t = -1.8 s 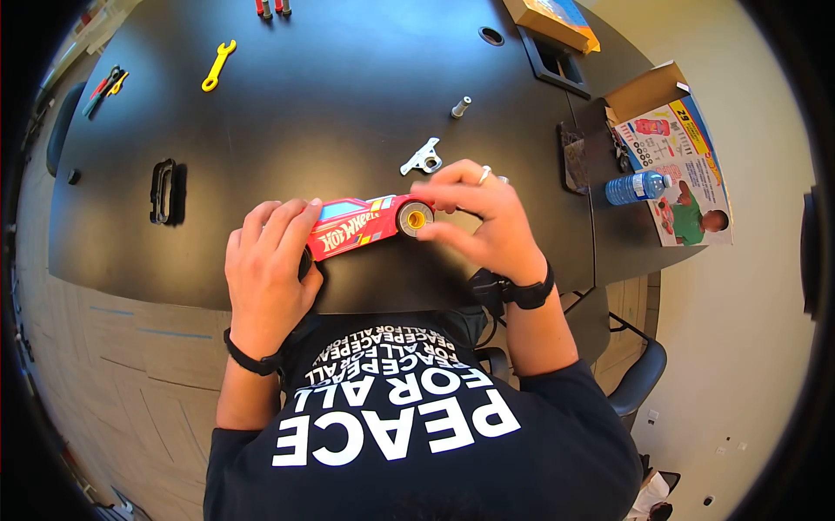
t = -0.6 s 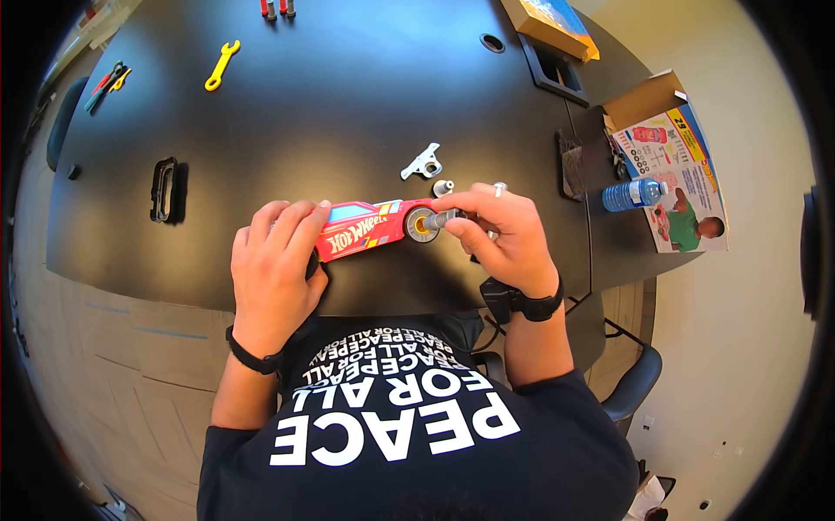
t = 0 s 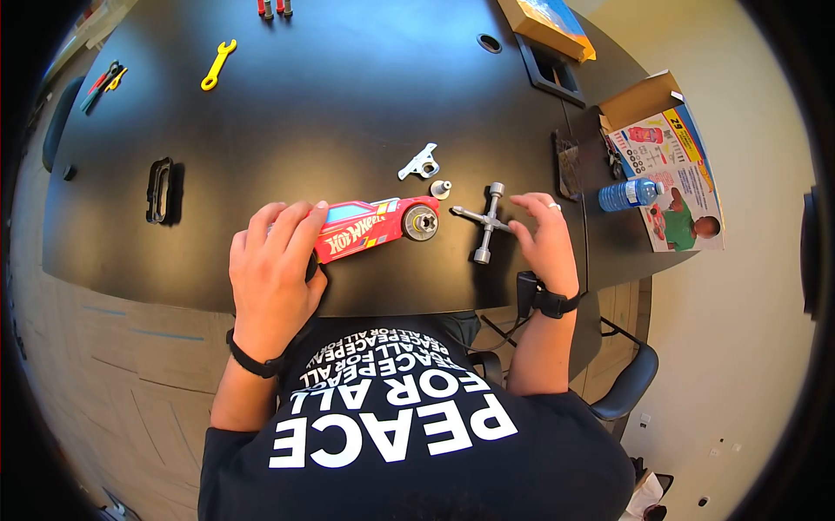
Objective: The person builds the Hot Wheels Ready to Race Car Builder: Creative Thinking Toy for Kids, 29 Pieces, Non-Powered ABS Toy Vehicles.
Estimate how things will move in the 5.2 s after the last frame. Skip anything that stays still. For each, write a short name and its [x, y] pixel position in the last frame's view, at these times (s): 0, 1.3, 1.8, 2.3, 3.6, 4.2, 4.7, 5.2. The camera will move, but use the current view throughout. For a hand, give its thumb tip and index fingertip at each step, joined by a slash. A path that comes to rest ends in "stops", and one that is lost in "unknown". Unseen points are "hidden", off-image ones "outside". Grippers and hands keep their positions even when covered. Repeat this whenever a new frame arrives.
red and yellow Hot Wheels toy car: [354, 229] hidden [349, 230] hidden [344, 224] [378, 254] [356, 254] [342, 258]
gray cross-shaped lug wrench: [488, 223] [462, 219] [465, 216] [452, 212] [500, 209] stops
flat gray bumper piece: [420, 164] [420, 164] [420, 164] [420, 164] [420, 164] [420, 164] [422, 164] [439, 126]
long gray bolt: [425, 223] [423, 225] [427, 221] [427, 220] [303, 151] [313, 199] [291, 208] [275, 222]
right hand: [510, 219]/[513, 195] [522, 233]/[496, 205] [492, 226]/[505, 208] [454, 219]/[487, 193] [496, 179]/[505, 164] [475, 164]/[392, 182] [427, 169]/[434, 138] [450, 125]/[452, 91]

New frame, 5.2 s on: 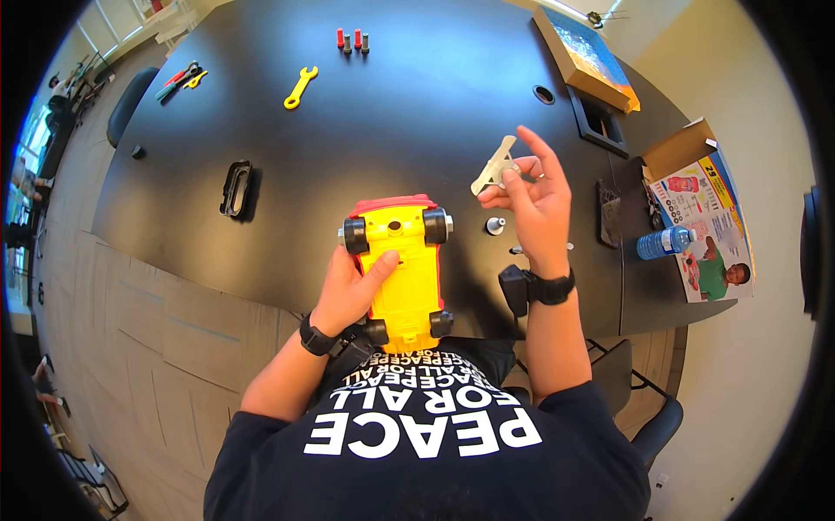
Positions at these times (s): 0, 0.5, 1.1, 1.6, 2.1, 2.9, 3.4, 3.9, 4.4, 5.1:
red and yellow Hot Wheels toy car: [402, 272] [410, 282] [413, 284] [376, 272] [388, 274] [402, 290] [405, 286] [375, 272] [390, 271] [397, 272]
gray cross-shaped lug wrench: [543, 248] [543, 248] [543, 248] [543, 248] [543, 248] [543, 248] [543, 248] [543, 248] [514, 204] [442, 208]
flat gray bumper piece: [496, 168] [429, 214] [419, 228] [361, 218] [377, 218] [400, 225] [399, 223] [357, 204] [378, 196] [396, 196]
long gray bolt: [342, 236] [360, 242] [360, 244] [308, 243] [324, 241] [352, 251] [353, 250] [313, 234] [341, 223] [362, 220]
short wide-headed gray bolt: [494, 225] [494, 225] [494, 225] [494, 225] [498, 212] [410, 266] [409, 246] [361, 218] [386, 209] [397, 212]
left hand: [399, 253]/[395, 227] [411, 257]/[401, 225] [411, 258]/[403, 233] [362, 243]/[364, 222] [375, 244]/[381, 227] [400, 258]/[390, 231] [405, 259]/[393, 229] [360, 239]/[366, 228] [391, 253]/[380, 224] [404, 256]/[388, 221]
right hand: [505, 168]/[508, 139] [431, 231]/[441, 193] [419, 239]/[426, 212] [510, 216]/[507, 196] [500, 206]/[490, 190] [422, 270]/[392, 253] [420, 257]/[416, 220] [563, 254]/[556, 234] [531, 211]/[534, 196] [457, 216]/[466, 196]

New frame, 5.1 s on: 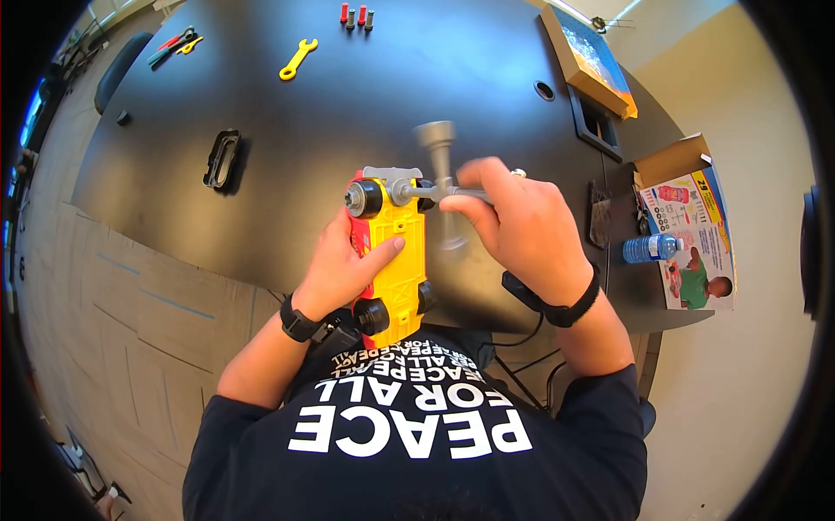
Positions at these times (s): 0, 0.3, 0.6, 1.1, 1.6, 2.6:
red and yellow Hot Wheels toy car: [390, 255] [392, 255] [392, 256] [404, 259] [392, 144] [416, 128]
gray cross-shaped lug wrench: [446, 191] [444, 192] [461, 193] [550, 230] [544, 240] [535, 240]
flat gray bumper piece: [394, 176] [396, 176] [397, 176] [418, 184] hidden hidden
long gray bolt: [354, 199] [357, 199] [356, 202] [370, 208] [435, 187] [447, 174]
short wide-headed gray bolt: [401, 191] [401, 192] [403, 193] [422, 202] hidden hidden
left hand: [399, 239]/[383, 201] [400, 241]/[383, 202] [396, 246]/[380, 200] [388, 291]/[385, 216] [379, 160]/[436, 125] [262, 161]/[246, 117]
right hand: [462, 201]/[474, 182] [448, 196]/[484, 191] [473, 187]/[499, 194] [565, 230]/[552, 241] [556, 243]/[547, 248] [546, 246]/[549, 239]

